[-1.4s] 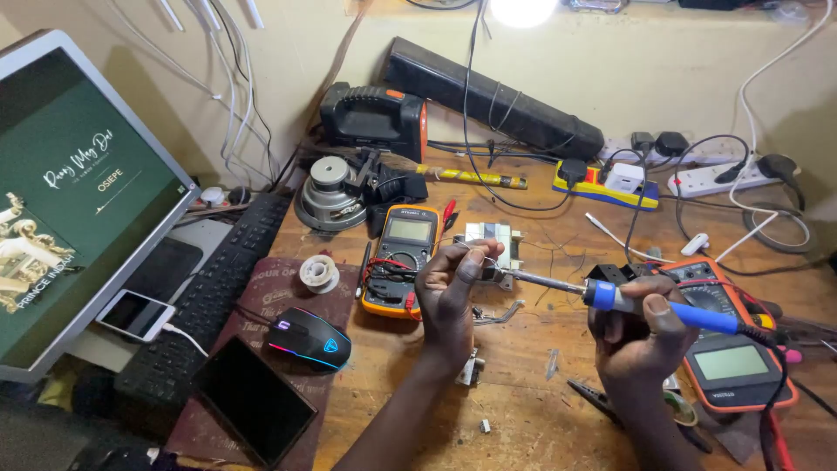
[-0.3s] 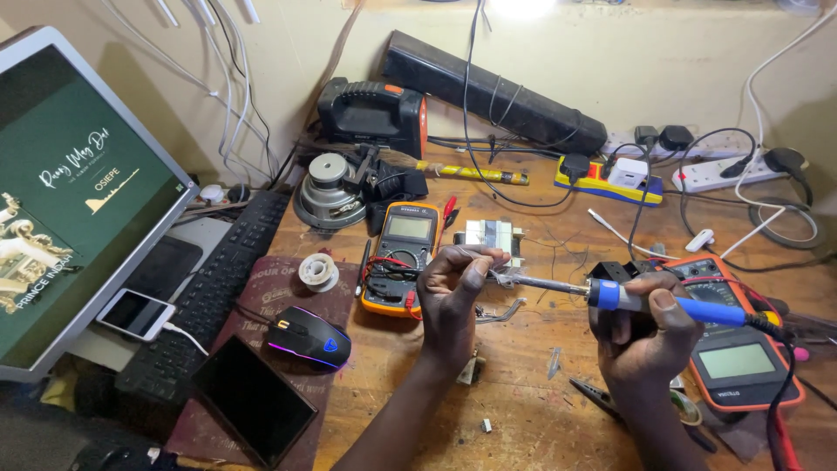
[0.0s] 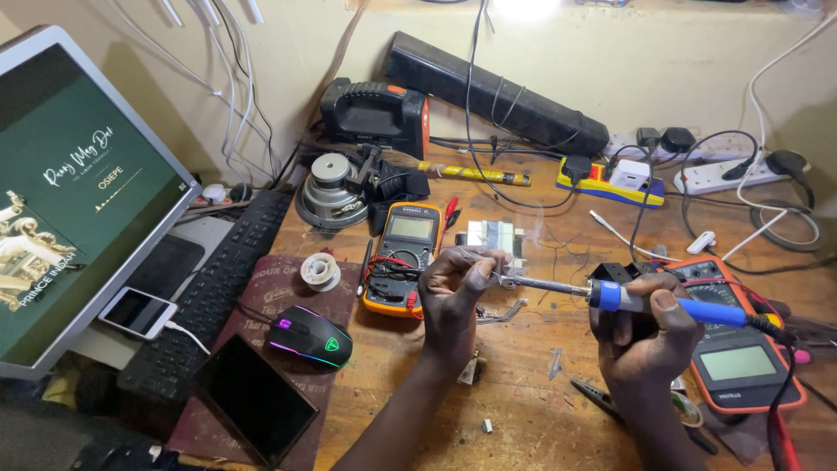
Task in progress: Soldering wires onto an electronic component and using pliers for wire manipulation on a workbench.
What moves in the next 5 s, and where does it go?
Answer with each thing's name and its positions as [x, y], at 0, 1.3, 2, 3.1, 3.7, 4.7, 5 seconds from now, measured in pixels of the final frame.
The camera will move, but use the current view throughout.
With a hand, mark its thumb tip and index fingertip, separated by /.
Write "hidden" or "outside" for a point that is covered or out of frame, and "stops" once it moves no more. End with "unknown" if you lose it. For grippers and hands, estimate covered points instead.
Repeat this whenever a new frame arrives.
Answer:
blue soldering iron: [630, 300] [568, 354] [590, 344] [633, 314] stops
short piece of solder wire: [498, 272] [471, 272] [477, 278] [509, 292] stops
left hand: [487, 267]/[491, 269] [460, 261]/[465, 265] [465, 268]/[472, 269] [498, 284]/[504, 285] [497, 289]/[497, 290] [502, 286]/[495, 283] [500, 284]/[498, 295]
right hand: [657, 299]/[629, 294] [574, 354]/[560, 352] [610, 343]/[589, 342] [663, 308]/[637, 310] stops

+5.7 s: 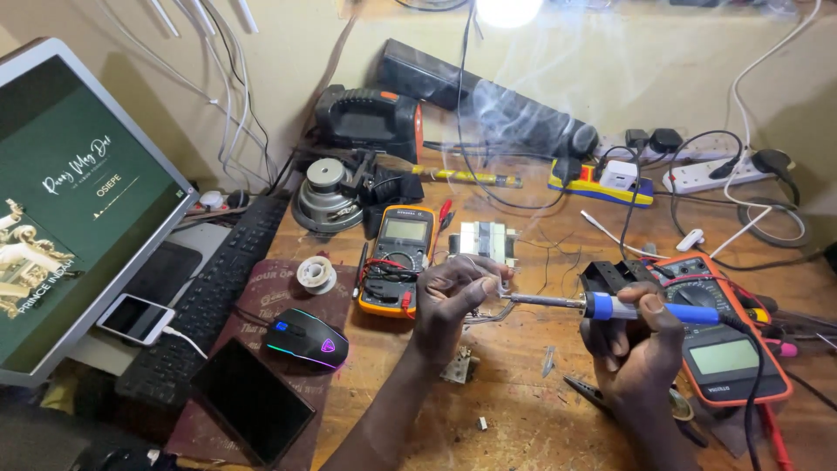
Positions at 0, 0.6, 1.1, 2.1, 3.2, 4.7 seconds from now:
blue soldering iron: [620, 307] [620, 307] [621, 307] [626, 312] [627, 310] [583, 264]
short piece of solder wire: [501, 290] [501, 290] [500, 291] [501, 290] [503, 290] [515, 327]
left hand: [490, 285]/[489, 292] [491, 285]/[499, 282] [494, 287]/[497, 295] [488, 287]/[491, 291] [490, 287]/[489, 293] [517, 325]/[517, 330]
right hand: [646, 301]/[624, 305] [645, 301]/[622, 304] [646, 303]/[624, 303] [654, 307]/[630, 307] [654, 305]/[630, 305] [542, 305]/[580, 270]

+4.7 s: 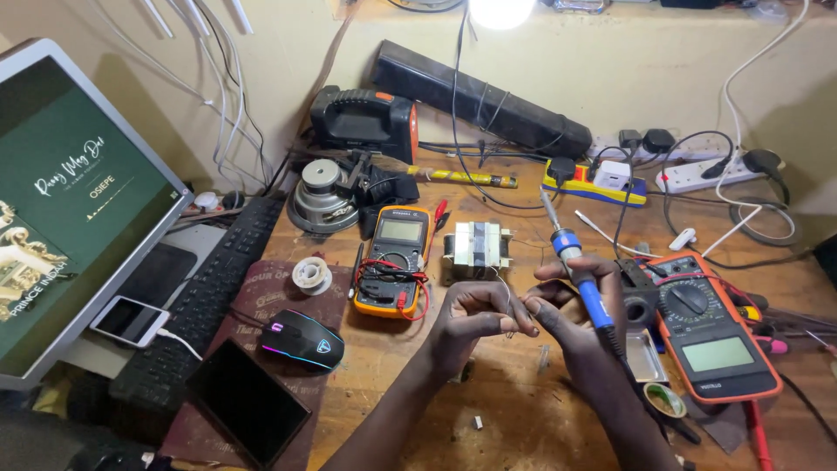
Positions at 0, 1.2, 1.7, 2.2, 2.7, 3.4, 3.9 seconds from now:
blue soldering iron: [575, 264] [568, 275] [601, 219] [707, 295] [731, 369] [657, 346] [638, 350]
small round flux tin: [664, 400] [664, 400] [664, 400] [664, 400] [664, 400] [595, 418] [597, 416]
grey wire bundle with white connector: [490, 317] [490, 317] [490, 317] [490, 317] [490, 317] [502, 308] [513, 298]
short piece of solder wire: [509, 327] [515, 309] [479, 288] [416, 266] [413, 261] hidden hidden
left hand: [511, 325]/[511, 329] [517, 308]/[514, 307] [475, 292]/[481, 289] [419, 276]/[413, 254] [409, 266]/[412, 255] [508, 330]/[484, 324] [504, 307]/[501, 310]
right hand: [535, 304]/[573, 270] [546, 320]/[554, 290] [587, 241]/[596, 215] [712, 301]/[709, 284] [749, 369]/[731, 354] [682, 336]/[618, 341] [614, 385]/[597, 367]

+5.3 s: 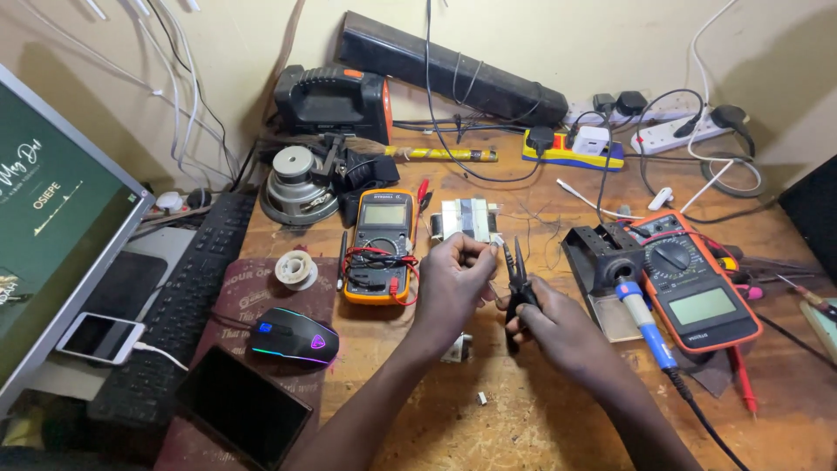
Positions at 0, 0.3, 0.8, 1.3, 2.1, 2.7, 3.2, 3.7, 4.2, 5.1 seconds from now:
black needle-nose pliers: [521, 288] [518, 282] [522, 280] [533, 287] [552, 304] [539, 291] [540, 282] [533, 283] [532, 290] [536, 306]
grey wire bundle with white connector: [496, 245] [496, 247] [498, 249] [513, 252] [506, 255] [520, 242] [530, 251] [542, 244] [544, 256] hidden
left hand: [494, 254]/[496, 262] [498, 279]/[490, 281] [508, 284]/[501, 287] [514, 258]/[511, 271] [500, 246]/[501, 240] [510, 248]/[504, 264] [523, 263]/[513, 274] [514, 258]/[514, 269] [519, 272]/[510, 288] [517, 288]/[509, 291]
right hand: [515, 307]/[502, 297] [519, 297]/[515, 298] [526, 306]/[511, 281] [521, 308]/[511, 278] [539, 317]/[529, 282] [526, 310]/[549, 253] [531, 302]/[541, 252] [518, 300]/[548, 245] [530, 319]/[543, 259] [521, 319]/[514, 312]

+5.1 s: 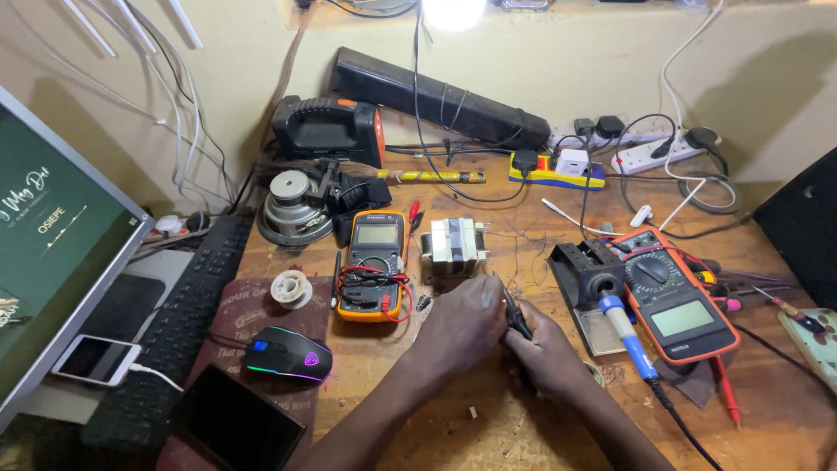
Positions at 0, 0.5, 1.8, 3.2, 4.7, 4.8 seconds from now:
black needle-nose pliers: [515, 318] [528, 325] [645, 285] [644, 322] stops
thin copper wire: hidden hidden [528, 239] [502, 205] [489, 201] [489, 200]
left hand: [499, 302]/[492, 305] [499, 309]/[498, 315] [528, 269]/[529, 249] [496, 203]/[499, 194] [481, 194]/[483, 190] [483, 194]/[483, 191]
right hand: [505, 333]/[498, 326] [512, 339]/[504, 322] [633, 278]/[639, 268] [504, 203]/[498, 198] [501, 224]/[500, 219] [500, 226]/[500, 223]

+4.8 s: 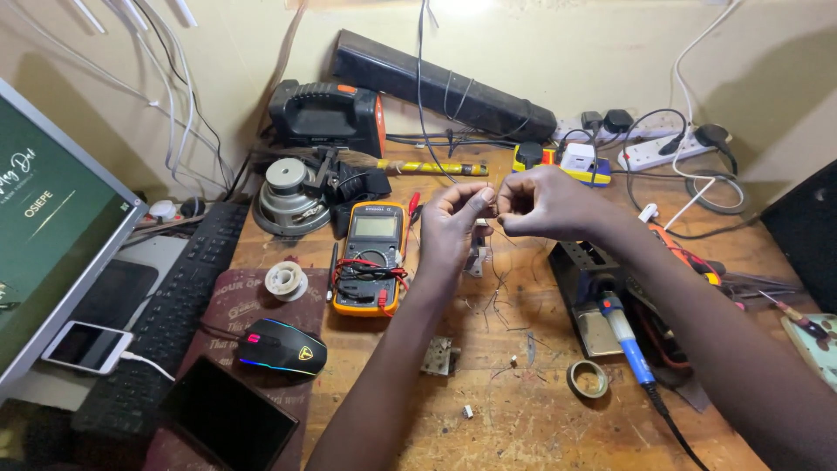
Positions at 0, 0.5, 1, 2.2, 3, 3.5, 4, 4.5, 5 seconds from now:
thin copper wire: [496, 196] [489, 196] [491, 189] [502, 202] [507, 196] [498, 196] [502, 222] stops
left hand: [490, 190]/[489, 186] [479, 187]/[482, 189] [490, 189]/[492, 191] [481, 194]/[485, 196] [493, 198]/[497, 203] [496, 197]/[498, 201] [481, 194]/[481, 193] [491, 194]/[489, 190] [486, 194]/[481, 182]
right hand: [505, 223]/[505, 220] [500, 223]/[511, 221] [489, 179]/[491, 182] [524, 216]/[541, 220] [519, 187]/[523, 174] [500, 190]/[494, 180] [529, 260]/[530, 247] [526, 262]/[529, 257] [521, 263]/[524, 252]

